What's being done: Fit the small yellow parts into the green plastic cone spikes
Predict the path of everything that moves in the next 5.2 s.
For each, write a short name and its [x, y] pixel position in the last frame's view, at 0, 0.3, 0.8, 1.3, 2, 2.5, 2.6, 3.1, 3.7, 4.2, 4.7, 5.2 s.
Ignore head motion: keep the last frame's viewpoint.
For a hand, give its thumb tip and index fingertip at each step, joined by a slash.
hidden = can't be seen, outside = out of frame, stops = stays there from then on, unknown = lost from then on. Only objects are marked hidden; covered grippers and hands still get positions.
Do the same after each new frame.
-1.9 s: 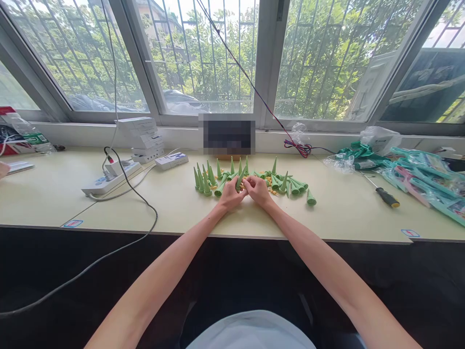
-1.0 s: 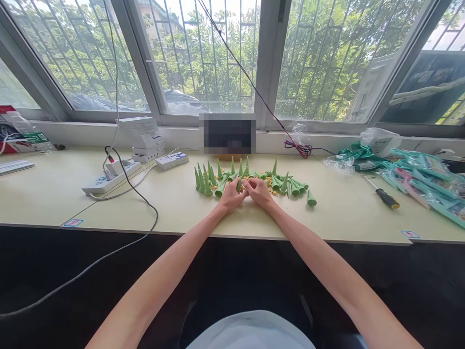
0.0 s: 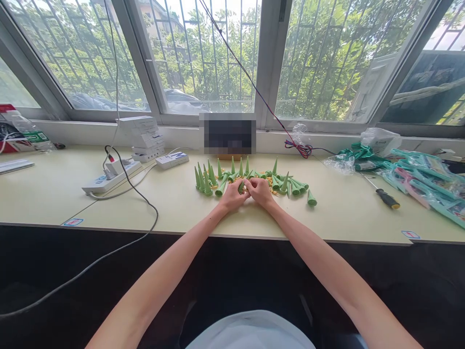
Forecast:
green plastic cone spike: [241, 187] [241, 187] [241, 187] [241, 189] [242, 190] [242, 189] [242, 189] [238, 183] [240, 183] [240, 181] [236, 179] [240, 179]
left hand: [251, 192]/[250, 186] [251, 191]/[249, 188] [251, 191]/[248, 187] [250, 191]/[248, 188] [251, 194]/[248, 192] [251, 193]/[248, 191] [252, 192]/[249, 189] [248, 186]/[244, 183] [249, 190]/[245, 184] [248, 186]/[245, 180] [243, 180]/[241, 179] [250, 185]/[245, 179]
right hand: [245, 180]/[254, 190] [244, 179]/[252, 190] [243, 180]/[247, 187] [242, 181]/[247, 188] [243, 180]/[250, 187] [243, 180]/[250, 186] [243, 179]/[250, 186] [242, 182]/[243, 188] [244, 182]/[246, 189] [245, 179]/[247, 186] [244, 181]/[246, 183] [247, 179]/[250, 183]

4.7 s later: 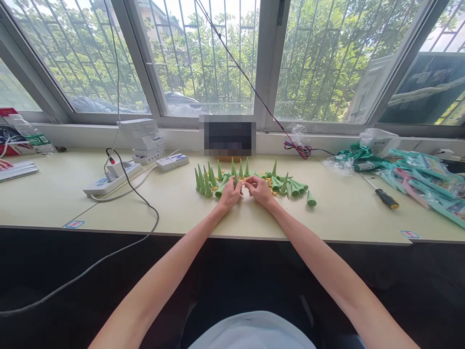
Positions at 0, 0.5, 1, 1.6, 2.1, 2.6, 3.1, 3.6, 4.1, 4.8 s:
left hand: [243, 181]/[241, 180] [250, 187]/[245, 181] stops
right hand: [244, 182]/[246, 185] [247, 181]/[250, 184] [248, 182]/[250, 186] [250, 182]/[251, 189] [250, 180]/[254, 191] [250, 179]/[256, 191] [248, 181]/[247, 184] [247, 181]/[248, 185] [248, 182]/[250, 187] [249, 180]/[252, 187]

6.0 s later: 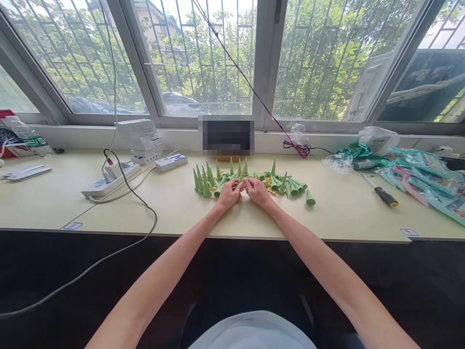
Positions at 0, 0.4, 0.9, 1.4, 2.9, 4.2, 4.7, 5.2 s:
right hand: [243, 179]/[247, 189] [245, 180]/[249, 190] [245, 179]/[250, 190] [244, 179]/[252, 190] [245, 180]/[252, 192] [247, 173]/[251, 190] [252, 170]/[249, 186] [256, 177]/[254, 181]

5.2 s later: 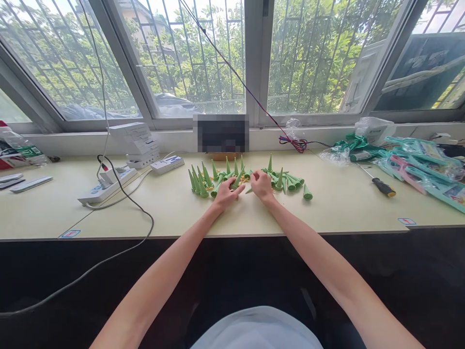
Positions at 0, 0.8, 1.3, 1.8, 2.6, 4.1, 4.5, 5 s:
left hand: [246, 186]/[242, 183] [240, 185]/[239, 184] [239, 184]/[239, 186] [241, 188]/[242, 190] [249, 197]/[245, 204] [250, 198]/[244, 205] [250, 199]/[244, 206] [240, 185]/[240, 191]
right hand: [253, 175]/[250, 179] [254, 180]/[251, 180] [256, 179]/[252, 180] [254, 178]/[250, 175] [248, 181]/[241, 179] [247, 184]/[242, 183] stops

